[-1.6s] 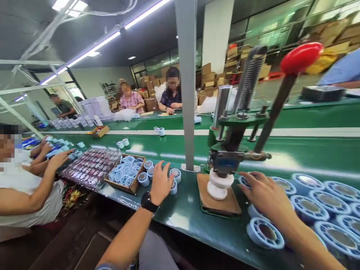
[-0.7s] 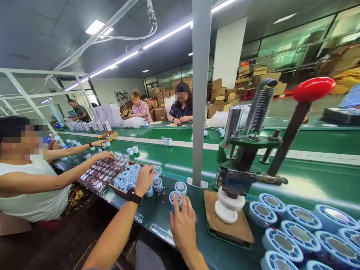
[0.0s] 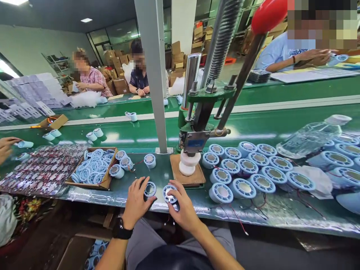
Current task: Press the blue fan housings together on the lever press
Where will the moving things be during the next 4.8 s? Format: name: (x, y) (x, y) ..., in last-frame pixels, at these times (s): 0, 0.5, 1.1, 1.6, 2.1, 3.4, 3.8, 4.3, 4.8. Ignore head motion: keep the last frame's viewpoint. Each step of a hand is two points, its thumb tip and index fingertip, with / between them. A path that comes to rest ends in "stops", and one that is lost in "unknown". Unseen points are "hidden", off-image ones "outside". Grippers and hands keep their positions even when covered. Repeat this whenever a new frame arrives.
press lever with red knob: (246, 66) (246, 66) (246, 66) (246, 66) (235, 86) (246, 69) stops
blue fan housing: (170, 195) (169, 197) (167, 196) (167, 196) (175, 167) (187, 168) (189, 165) (204, 186) (307, 201)
blue plastic ring cover: (149, 189) (155, 189) (167, 193) (166, 194) (175, 165) hidden hidden hidden hidden
left hand: (153, 193)/(150, 178) (157, 195)/(151, 175) (168, 202)/(162, 180) (170, 200)/(162, 182) (183, 173)/(177, 157) (144, 160)/(137, 148) (100, 154)/(96, 152) unknown
right hand: (172, 202)/(167, 196) (166, 202)/(166, 184) (170, 203)/(171, 177) (173, 203)/(164, 184) outside (248, 83)/(263, 37) (180, 166)/(198, 152) (198, 185)/(208, 172) (289, 200)/(296, 190)

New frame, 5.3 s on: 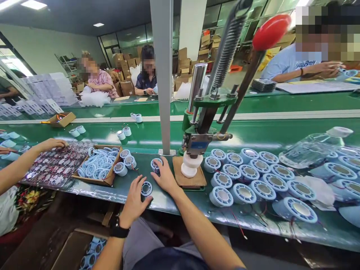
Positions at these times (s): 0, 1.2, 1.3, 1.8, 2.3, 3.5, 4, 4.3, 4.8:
press lever with red knob: (247, 79) (247, 79) (247, 79) (247, 79) (247, 79) hidden (230, 107) (232, 100) (249, 80)
blue fan housing: (156, 165) (168, 196) (168, 196) (168, 195) (164, 189) (191, 168) (191, 168) (191, 168) (193, 165)
blue fan housing: (127, 131) (127, 131) (127, 131) (127, 131) (127, 131) hidden (146, 135) (154, 163) (150, 159)
blue plastic ring cover: (146, 189) (168, 192) (168, 193) (168, 192) (165, 188) hidden hidden hidden hidden
left hand: (149, 193)/(147, 179) (166, 199)/(167, 180) (166, 199)/(167, 179) (167, 199)/(167, 179) (169, 191)/(167, 177) (153, 136)/(150, 127) (152, 134)/(151, 131) (155, 164)/(158, 155) (111, 153)/(113, 153)
right hand: (155, 174)/(154, 162) (171, 202)/(173, 178) (171, 202)/(173, 179) (171, 203)/(169, 180) (196, 173)/(185, 152) unknown

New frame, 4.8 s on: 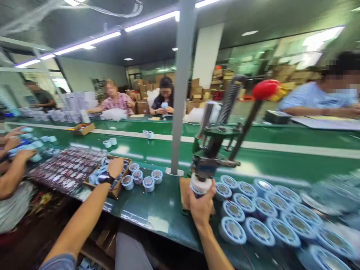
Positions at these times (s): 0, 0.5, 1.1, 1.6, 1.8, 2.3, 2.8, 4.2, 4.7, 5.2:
press lever with red knob: (250, 120) (250, 120) (250, 120) (250, 120) (250, 120) (250, 120) (250, 120) (242, 118) (248, 208) (267, 149)
blue fan housing: (200, 188) (196, 192) outside (280, 254) stops
blue fan housing: (157, 176) (157, 176) (157, 176) (157, 176) (155, 173) (179, 222) (176, 221) (196, 189) (196, 192) (196, 192)
blue plastic ring cover: hidden hidden (158, 203) (158, 204) (156, 204) (149, 209) (177, 217) hidden hidden hidden
left hand: (122, 163)/(123, 163) (129, 156)/(129, 155) (159, 207)/(160, 196) (160, 209)/(160, 192) (158, 212)/(160, 196) (150, 215)/(152, 197) (176, 226)/(178, 203) (200, 193)/(197, 178) (161, 187)/(162, 176) (149, 190)/(154, 177)
right hand: (187, 186)/(209, 180) (193, 195)/(205, 185) outside/(280, 257) (198, 211)/(191, 191) (157, 180)/(151, 168) (187, 237)/(171, 223) (177, 227)/(179, 207) (252, 78)/(237, 88) (265, 267)/(253, 253) (271, 126)/(276, 99)

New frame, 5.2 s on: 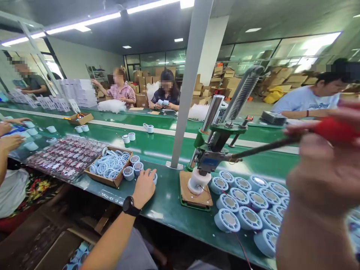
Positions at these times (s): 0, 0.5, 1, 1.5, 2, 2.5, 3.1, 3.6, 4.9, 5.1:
press lever with red knob: (278, 145) (262, 113) stops
blue fan housing: (196, 184) (197, 184) (196, 183) (201, 184) (200, 214) (291, 253) (337, 260) (337, 255) stops
blue fan housing: (153, 178) (165, 180) (165, 180) (165, 180) (165, 180) (165, 180) (165, 180) (165, 180) (177, 209) (176, 209)
blue plastic ring cover: hidden hidden hidden (151, 184) (152, 186) (153, 185) (154, 192) (155, 192) (178, 206) (177, 206)
left hand: (152, 181)/(157, 169) (127, 161)/(129, 156) (109, 152)/(105, 157) (154, 189)/(151, 187) (154, 190)/(151, 188) (154, 190)/(151, 187) (154, 195)/(154, 186) (154, 197)/(156, 183) (177, 213)/(180, 194) (178, 213)/(178, 196)
right hand: (292, 121)/(301, 94) (200, 181)/(221, 169) (196, 179)/(203, 169) (201, 186)/(215, 180) (200, 223)/(223, 206) (287, 256)/(294, 242) (325, 265)/(332, 240) unknown

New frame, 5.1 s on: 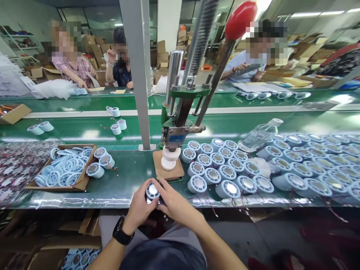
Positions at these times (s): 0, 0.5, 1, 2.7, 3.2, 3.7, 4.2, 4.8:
press lever with red knob: (220, 66) (210, 76) (225, 165) (218, 71) stops
blue fan housing: (152, 193) (169, 161) (168, 156) hidden hidden hidden hidden hidden
blue fan housing: (121, 124) (121, 124) (121, 124) (121, 124) (131, 129) (138, 132) (139, 174) (146, 200)
left hand: (155, 196)/(153, 180) (175, 162)/(171, 151) (175, 165)/(168, 147) (124, 171)/(127, 164) (143, 125)/(141, 119) (137, 135)/(138, 129) (138, 179)/(142, 163) (124, 174)/(123, 160)
right hand: (162, 201)/(151, 178) outside/(210, 18) (275, 199)/(233, 180) (170, 138)/(172, 137) (204, 187)/(196, 180) (186, 192)/(178, 187) (173, 195)/(165, 193) (153, 201)/(147, 198)

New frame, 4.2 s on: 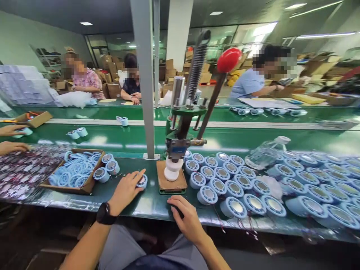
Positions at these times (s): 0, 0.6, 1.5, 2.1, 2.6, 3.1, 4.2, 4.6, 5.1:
press lever with red knob: (215, 94) (215, 94) (215, 94) (215, 94) (215, 94) (211, 97) (207, 181) (223, 96) (208, 102)
blue fan housing: (141, 181) (148, 206) (158, 204) (154, 198) (153, 198) (163, 169) (173, 171) stops
blue fan housing: (119, 182) (119, 182) (119, 182) (119, 182) (119, 182) (119, 182) (119, 182) (130, 179) (146, 176)
blue plastic ring cover: hidden hidden (141, 196) (154, 196) (153, 197) (163, 166) hidden hidden hidden
left hand: (139, 187)/(145, 171) (127, 181)/(127, 167) (140, 204)/(143, 203) (153, 205)/(154, 183) (153, 204)/(151, 187) (168, 173)/(166, 162) (143, 179)/(142, 165) (132, 183)/(136, 173) (118, 161)/(119, 154)
right hand: (173, 206)/(165, 203) (153, 211)/(147, 207) (156, 213)/(156, 206) (157, 207)/(156, 188) (160, 209)/(153, 188) (231, 36)/(211, 41) (201, 144)/(204, 123) (228, 87)/(235, 53) (167, 172)/(183, 158)

